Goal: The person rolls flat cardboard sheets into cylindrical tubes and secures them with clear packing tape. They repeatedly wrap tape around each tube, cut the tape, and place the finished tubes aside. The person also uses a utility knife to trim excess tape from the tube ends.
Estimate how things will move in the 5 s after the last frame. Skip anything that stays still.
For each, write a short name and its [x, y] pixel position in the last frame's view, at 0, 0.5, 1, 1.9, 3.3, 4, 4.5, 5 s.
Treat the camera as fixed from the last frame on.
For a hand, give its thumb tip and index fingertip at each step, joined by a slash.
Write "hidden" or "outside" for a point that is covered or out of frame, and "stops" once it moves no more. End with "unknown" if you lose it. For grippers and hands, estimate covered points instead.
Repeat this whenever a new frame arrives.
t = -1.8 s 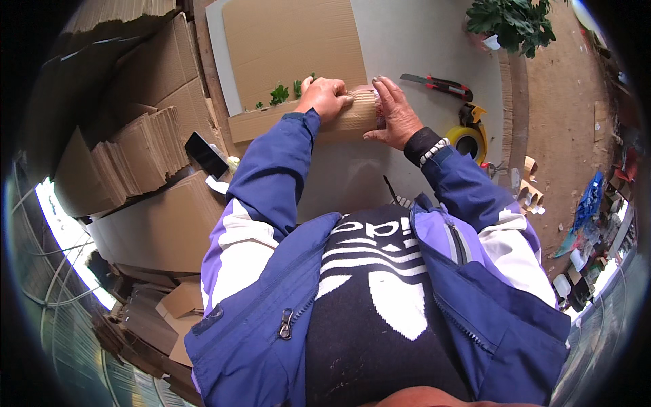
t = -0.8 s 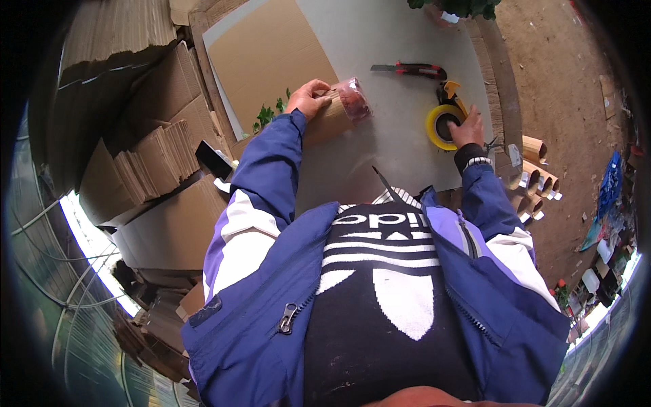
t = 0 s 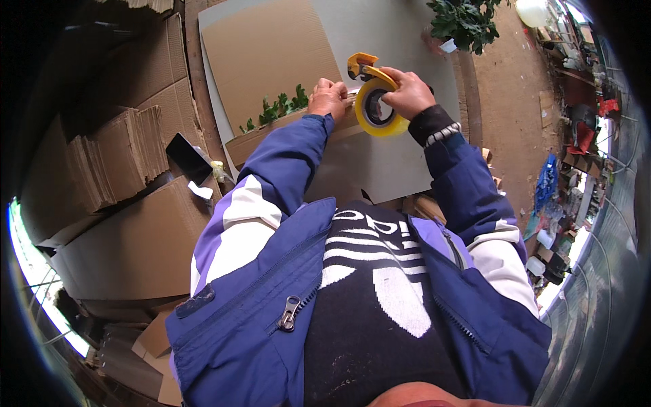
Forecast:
brown cardboard wrap around a potted plant: [285, 102] [290, 110] [289, 111] [292, 97] [297, 117] [295, 120] [291, 110] [276, 110]
yellow packing tape dispenser: [379, 102] [366, 99] [368, 102] [378, 173] [420, 136] stops
left hand: [346, 102]/[343, 95] [348, 102]/[349, 90] [346, 105]/[351, 98] [344, 100]/[350, 91] [326, 106]/[317, 99] [298, 102]/[289, 97] [298, 90]/[287, 103] [332, 118]/[324, 79]
right hand: [389, 99]/[382, 71] [365, 85]/[362, 73] [370, 89]/[368, 73] [376, 154]/[377, 148] [356, 138]/[349, 96] [359, 127]/[334, 91] [357, 115]/[329, 81] [353, 108]/[331, 71]

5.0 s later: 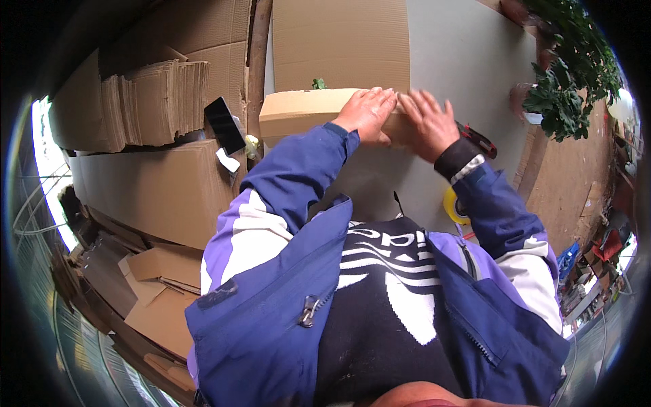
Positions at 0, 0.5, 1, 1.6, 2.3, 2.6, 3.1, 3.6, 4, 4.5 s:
brown cardboard wrap around a potted plant: [331, 110] [351, 103] [328, 90] [351, 89] [352, 75] [323, 54] [342, 104] [346, 75] [345, 92] [348, 93]
left hand: [385, 141]/[392, 96] [351, 82]/[337, 83] [389, 124]/[384, 87] [392, 101]/[388, 66] [390, 80]/[384, 51] [388, 81]/[380, 37] [393, 140]/[397, 98] [395, 123]/[395, 90] [392, 133]/[398, 95] [391, 136]/[404, 94]
right hand: [410, 140]/[403, 92] [412, 135]/[401, 84] [409, 125]/[399, 87] [415, 110]/[398, 63] [410, 93]/[391, 46] [411, 77]/[390, 32] [418, 144]/[412, 109] [415, 121]/[410, 88] [423, 101]/[425, 93] [415, 93]/[421, 80]

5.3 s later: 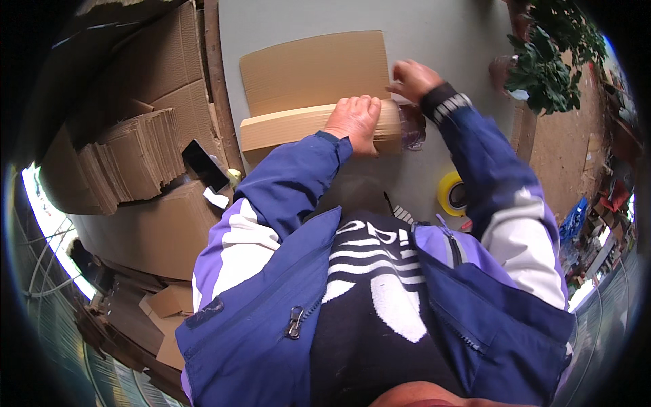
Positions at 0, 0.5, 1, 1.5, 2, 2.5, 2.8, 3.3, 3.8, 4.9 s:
brown cardboard wrap around a potted plant: [313, 122] [315, 131] [308, 104] [305, 97] [295, 80] [296, 67] [324, 77] [299, 83] [300, 101] [334, 166]
yellow packing tape dispenser: [452, 192] [452, 192] [452, 192] [452, 192] [452, 192] [452, 192] [452, 192] [452, 192] [452, 192] [467, 195]
left hand: [373, 145]/[376, 102] [372, 150]/[375, 110] [372, 134]/[365, 98] [372, 123]/[357, 78] [366, 104]/[357, 61] [368, 93]/[352, 53] [358, 42]/[356, 31] [362, 53]/[363, 50] [367, 106]/[373, 68] [376, 168]/[388, 150]
right hand: [391, 96]/[397, 82] [383, 91]/[390, 73] [396, 140]/[377, 99] [389, 115]/[371, 68] [392, 104]/[369, 57] [384, 94]/[363, 43] [384, 90]/[365, 42] [382, 102]/[370, 66] [384, 108]/[393, 82] [456, 183]/[468, 179]

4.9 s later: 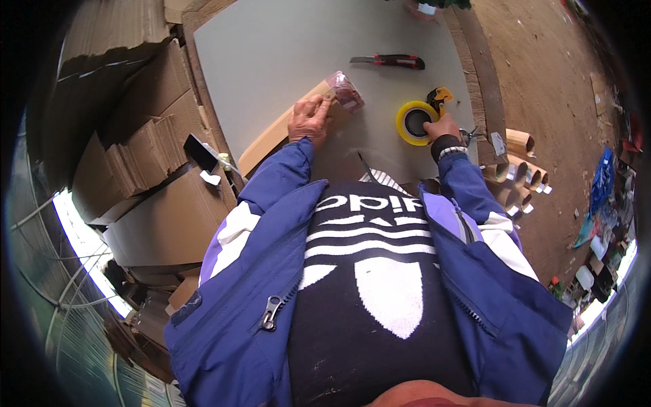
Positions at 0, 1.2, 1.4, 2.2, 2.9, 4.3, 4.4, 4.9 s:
brown cardboard wrap around a potted plant: [287, 124] [295, 122] [293, 124] [283, 116] [308, 116] [256, 62] [256, 61] [290, 134]
yellow packing tape dispenser: [421, 118] [314, 102] [317, 100] [339, 121] [353, 123] [291, 42] [290, 42] [336, 103]
left hand: [328, 121]/[328, 99] [338, 109]/[340, 92] [338, 109]/[340, 88] [331, 105]/[327, 75] [324, 98]/[316, 68] [271, 47]/[255, 23] [270, 47]/[256, 23] [305, 109]/[308, 92]
right hand: [424, 124]/[441, 120] [336, 84]/[336, 67] [333, 79]/[337, 63] [363, 136]/[359, 102] [369, 150]/[364, 122] [317, 73]/[307, 51] [318, 71]/[309, 51] [363, 134]/[350, 108]

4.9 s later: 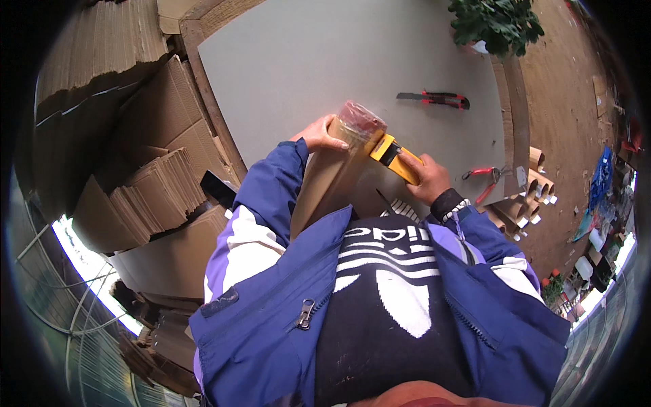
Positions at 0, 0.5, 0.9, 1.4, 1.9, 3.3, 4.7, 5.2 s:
brown cardboard wrap around a potted plant: [328, 173] [317, 150] [284, 137] [276, 132] [325, 177] [286, 144] [330, 152] [336, 138]
yellow packing tape dispenser: [397, 160] [373, 155] [331, 116] [345, 119] [391, 155] [349, 137] [422, 166] [447, 145]
left hand: [345, 148]/[342, 122] [333, 131]/[295, 98] [286, 105]/[254, 86] [290, 111]/[257, 80] [343, 149]/[335, 119] [300, 124]/[265, 84] [367, 174]/[363, 127] [394, 166]/[404, 117]
right hand: [407, 178]/[398, 152] [391, 179]/[377, 152] [348, 133]/[334, 111] [365, 134]/[349, 114] [407, 172]/[392, 150] [366, 149]/[351, 132] [441, 176]/[430, 168] [450, 143]/[442, 119]

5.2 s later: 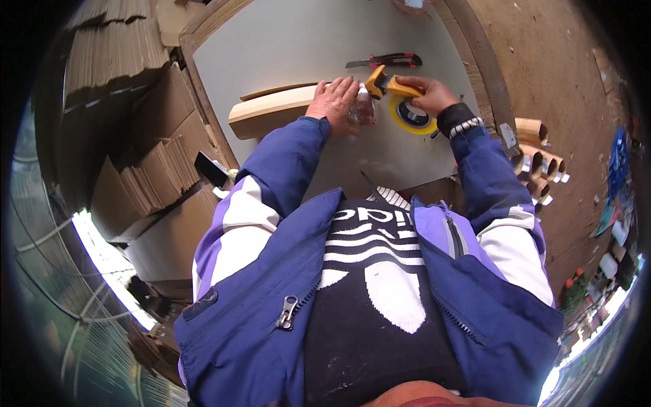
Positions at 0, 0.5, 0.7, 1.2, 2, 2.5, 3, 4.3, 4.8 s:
brown cardboard wrap around a potted plant: [293, 109] [291, 93] [294, 99] [297, 152] [295, 131] [307, 123] [291, 117] [300, 152] [389, 167]
yellow packing tape dispenser: [405, 104] [393, 200] [349, 156] [368, 132] [402, 203] [341, 182] [312, 179] [433, 148] [453, 149]
left hand: [353, 131]/[356, 84] [364, 106]/[355, 68] [363, 119]/[361, 76] [346, 174]/[331, 133] [351, 148]/[343, 110] [350, 125]/[344, 97] [346, 126]/[341, 97] [254, 158]/[251, 139] [373, 138]/[381, 119]
right hand: [407, 101]/[396, 80] [397, 199]/[394, 176] [347, 157]/[344, 142] [379, 132]/[361, 115] [409, 202]/[406, 179] [338, 172]/[333, 154] [313, 169]/[311, 161] [438, 150]/[451, 128] [460, 151]/[472, 132]

